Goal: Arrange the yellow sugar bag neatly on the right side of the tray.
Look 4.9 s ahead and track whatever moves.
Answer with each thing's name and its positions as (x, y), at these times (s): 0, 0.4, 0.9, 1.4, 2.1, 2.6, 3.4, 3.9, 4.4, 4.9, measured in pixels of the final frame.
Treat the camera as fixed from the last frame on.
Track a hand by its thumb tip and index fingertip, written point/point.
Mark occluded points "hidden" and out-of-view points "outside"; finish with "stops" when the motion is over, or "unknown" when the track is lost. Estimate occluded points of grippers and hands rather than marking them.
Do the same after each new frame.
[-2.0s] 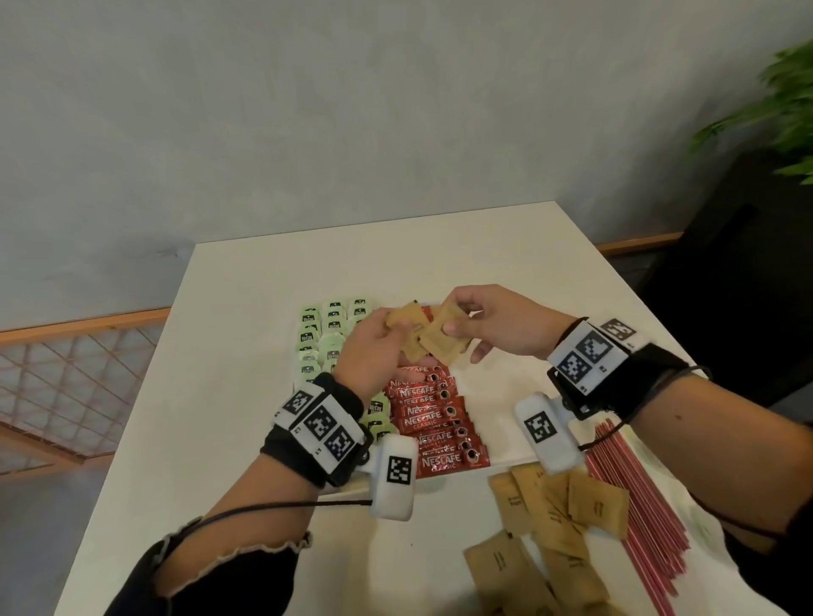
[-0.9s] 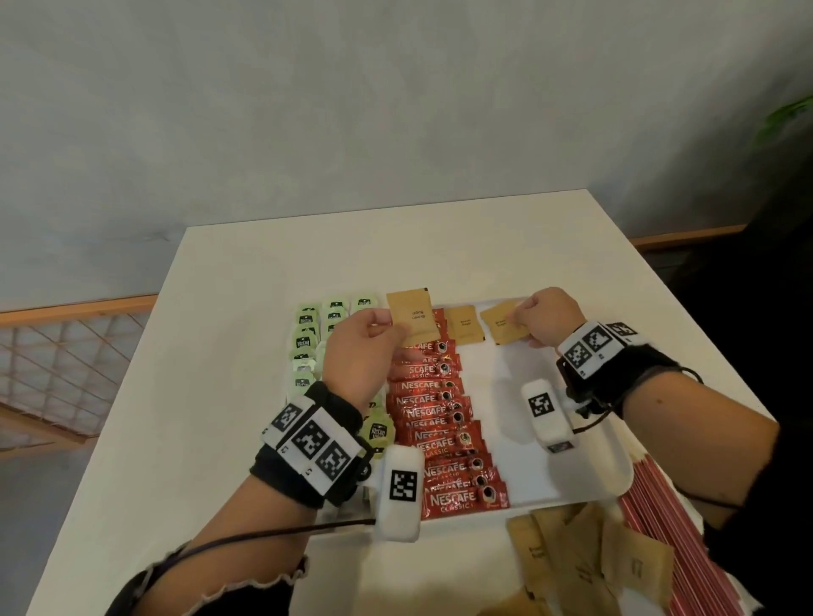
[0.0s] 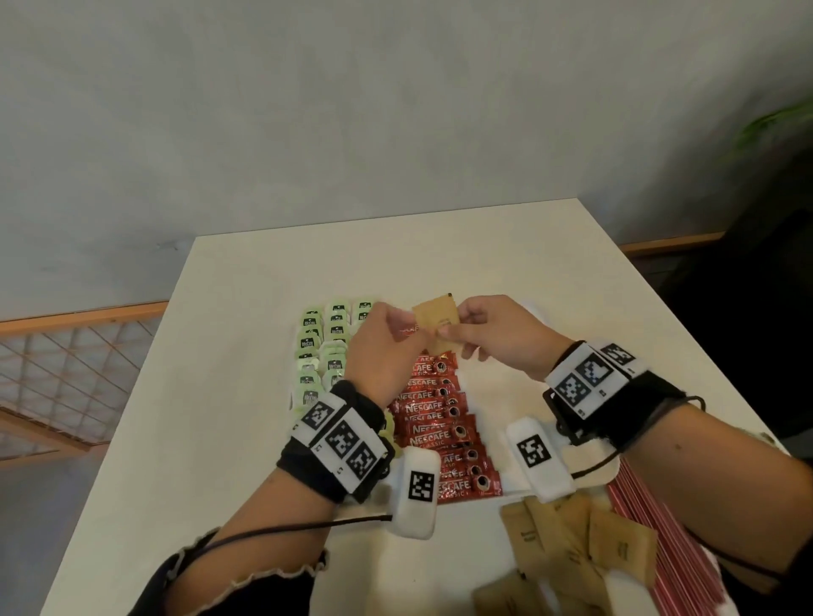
yellow-brown sugar packet: (437, 318) (454, 323) (480, 347) (465, 339) stops
yellow-brown sugar packet: hidden hidden hidden hidden hidden hidden hidden (531, 605) (536, 536) (523, 487)
bunch of yellow-brown sugar packets: hidden hidden hidden hidden outside outside outside outside (480, 509) (460, 447)
left hand: (430, 326)/(413, 316) (441, 316)/(431, 319) (406, 322)/(406, 322) (398, 329)/(400, 330) (514, 550)/(503, 515) outside/(513, 550) outside outside (498, 493)/(493, 493) (481, 438)/(463, 418)
right hand: (439, 332)/(450, 337) (450, 309)/(451, 316) (482, 332)/(485, 332) (466, 325)/(477, 312) (568, 503)/(573, 486) outside/(605, 549) outside/(553, 614) outside (526, 567)/(542, 559) (522, 483)/(524, 484)

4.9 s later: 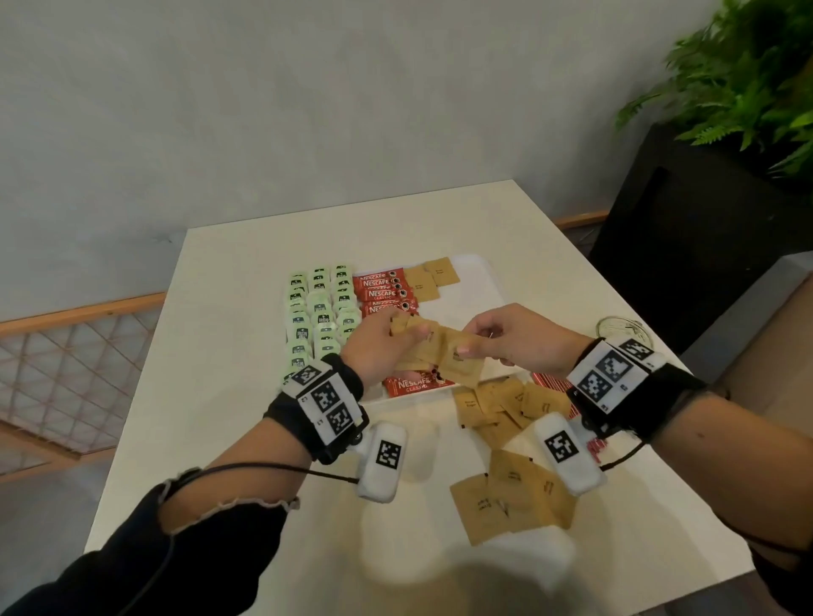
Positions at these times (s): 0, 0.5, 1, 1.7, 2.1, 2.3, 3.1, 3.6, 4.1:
yellow-brown sugar packet: (461, 357) (449, 310) (463, 284) (452, 281) stops
yellow-brown sugar packet: hidden hidden (398, 285) (405, 265) (449, 296) (443, 303) (434, 299) stops
yellow-brown sugar packet: hidden hidden hidden hidden hidden hidden (403, 270) (411, 261) (467, 296)
bunch of yellow-brown sugar packets: (418, 343) (412, 317) (383, 296) (387, 282) (366, 284) (366, 283) (381, 284) (396, 258) (393, 274)
left hand: (429, 325)/(418, 321) (425, 311)/(417, 301) (385, 289)/(385, 282) (394, 273)/(390, 265) (371, 273)/(365, 272) (365, 273)/(361, 271) (386, 274)/(389, 273) (410, 257)/(411, 249) (385, 249)/(390, 277)
right hand: (458, 348)/(460, 351) (441, 297)/(434, 291) (456, 266)/(458, 266) (411, 266)/(420, 274) (446, 290)/(455, 288) (442, 296)/(446, 291) (406, 272)/(409, 278) (415, 248)/(416, 248) (466, 292)/(475, 281)

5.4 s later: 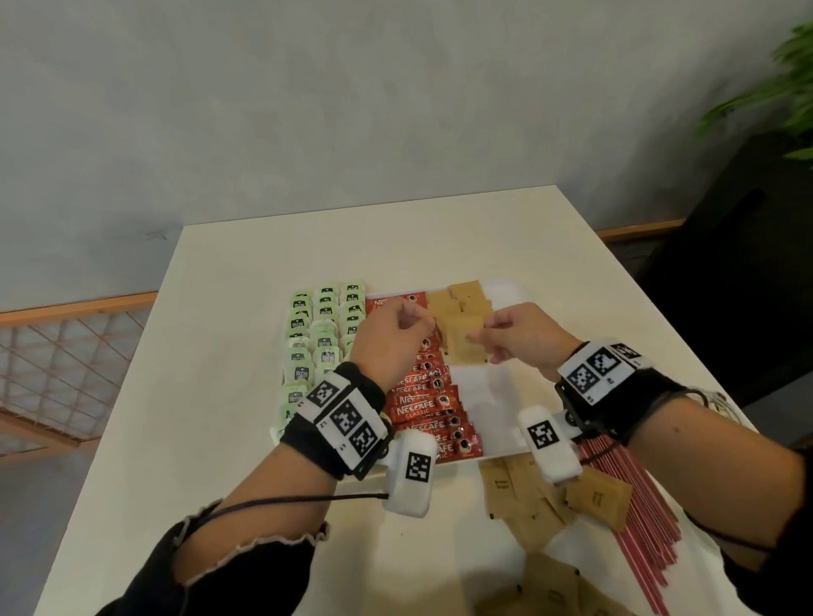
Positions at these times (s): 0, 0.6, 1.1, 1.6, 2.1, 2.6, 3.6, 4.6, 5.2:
bunch of yellow-brown sugar packets: (465, 340) (457, 353) stops
bunch of yellow-brown sugar packets: hidden hidden outside outside outside (521, 584) (496, 534) (452, 423) (433, 352)
yellow-brown sugar packet: hidden hidden hidden hidden outside outside (599, 501) (499, 432) (481, 352)
left hand: (431, 317)/(431, 319) (419, 337)/(421, 339) (508, 549)/(501, 505) outside/(512, 576) outside/(515, 571) (522, 579)/(512, 539) (525, 551)/(507, 505) (481, 414)/(481, 397) (455, 353)/(451, 335)
right hand: (470, 337)/(482, 346) (465, 342)/(483, 328) (544, 494)/(555, 474) outside/(554, 557) outside/(602, 613) outside (601, 494)/(607, 479) (498, 434)/(500, 420) (494, 355)/(496, 354)

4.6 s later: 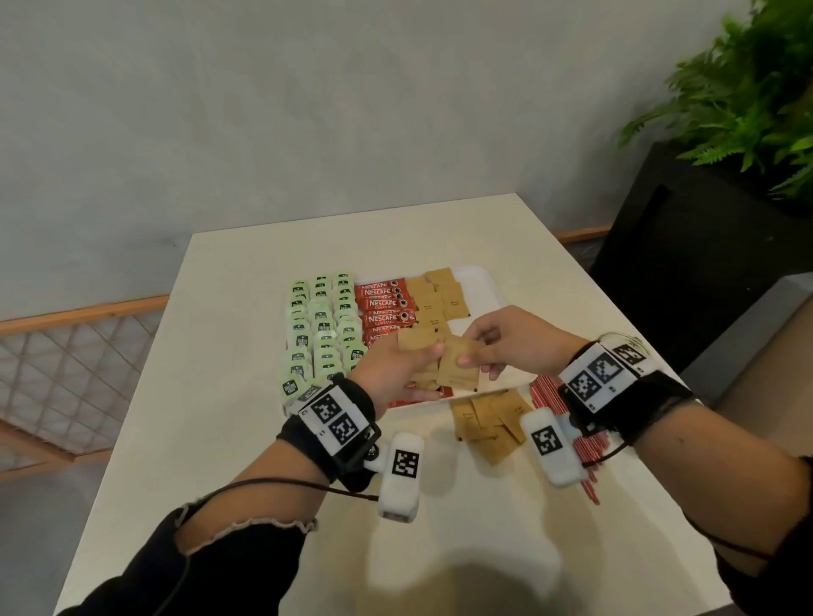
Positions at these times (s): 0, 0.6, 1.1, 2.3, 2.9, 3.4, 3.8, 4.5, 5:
bunch of yellow-brown sugar packets: (422, 352) (408, 309) (393, 302) (396, 314) (420, 311) (407, 292) (382, 302) (410, 311) (386, 329)
yellow-brown sugar packet: (460, 362) (448, 311) (459, 314) hidden hidden hidden hidden hidden hidden
yellow-brown sugar packet: hidden hidden hidden (446, 301) (446, 337) (433, 305) (456, 336) (448, 341) (448, 341)
yellow-brown sugar packet: hidden hidden hidden hidden hidden hidden hidden (413, 297) (434, 311)
left hand: (445, 347)/(446, 338) (427, 311)/(423, 299) (407, 301)/(404, 297) (403, 297)/(410, 295) (438, 310)/(421, 287) (426, 293)/(425, 285) (386, 290)/(372, 285) (422, 305)/(420, 300) (392, 312)/(395, 307)
right hand: (459, 362)/(461, 355) (458, 315)/(461, 316) (468, 317)/(474, 322) (475, 293)/(463, 310) (447, 316)/(459, 326) (442, 291)/(446, 290) (455, 324)/(457, 322) (432, 281)/(431, 304) (441, 297)/(446, 301)

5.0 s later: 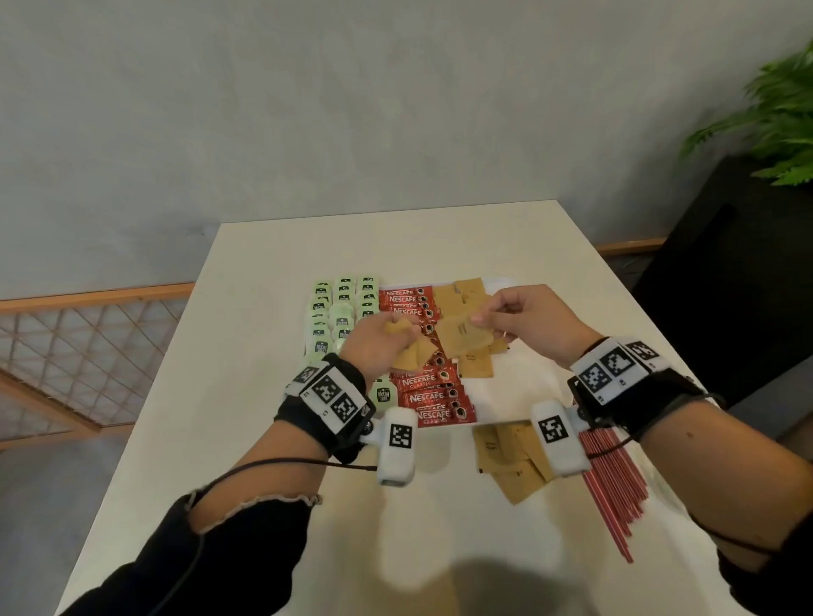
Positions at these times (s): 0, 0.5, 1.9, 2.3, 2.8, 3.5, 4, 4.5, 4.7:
bunch of yellow-brown sugar packets: (410, 345) (452, 332) (445, 327) (434, 340) (430, 341) (427, 333) (431, 328) (487, 312) (519, 369)
yellow-brown sugar packet: (464, 333) (482, 334) (510, 356) stops
yellow-brown sugar packet: hidden hidden hidden (472, 319) (476, 353) (495, 376) (476, 374) stops
left hand: (418, 327)/(421, 322) (481, 305)/(475, 321) (451, 308)/(456, 316) (431, 314)/(448, 315) (450, 317)/(436, 306) (423, 319)/(443, 314) (424, 307)/(433, 303) (497, 340)/(480, 313) (477, 355)/(474, 332)
right hand: (473, 317)/(478, 322) (473, 305)/(477, 308) (473, 314)/(471, 328) (489, 315)/(492, 320) (493, 337)/(495, 345) (496, 368)/(510, 372) (475, 323)/(486, 330) (501, 308)/(506, 317) (521, 357)/(531, 365)

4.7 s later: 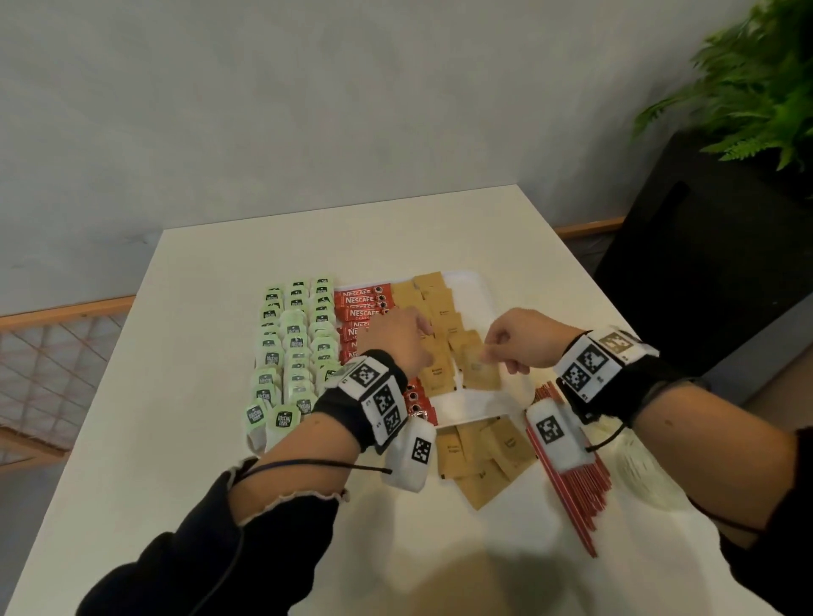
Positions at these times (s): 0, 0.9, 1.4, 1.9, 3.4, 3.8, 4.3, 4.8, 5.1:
bunch of yellow-brown sugar packets: (483, 457) (483, 457) (486, 465) (479, 482) (442, 420) (395, 387) (405, 371) (414, 378) (428, 376)
yellow-brown sugar packet: hidden hidden hidden hidden (480, 405) (464, 398) (449, 405) stops
yellow-brown sugar packet: hidden hidden hidden hidden hidden hidden (413, 356) (437, 370) (448, 365)
left hand: (435, 356)/(431, 332) (440, 378)/(438, 347) (467, 455)/(484, 434) (462, 501)/(454, 437) (451, 420)/(447, 413) (395, 385)/(392, 382) (406, 373)/(404, 359) (421, 375)/(417, 364) (436, 371)/(430, 360)
right hand: (480, 353)/(492, 361) (467, 369)/(474, 339) (519, 478)/(502, 441) (505, 514)/(499, 463) (494, 412)/(492, 389) (481, 393)/(480, 375) (443, 337)/(442, 342) (463, 366)/(470, 372) (449, 368)/(460, 366)

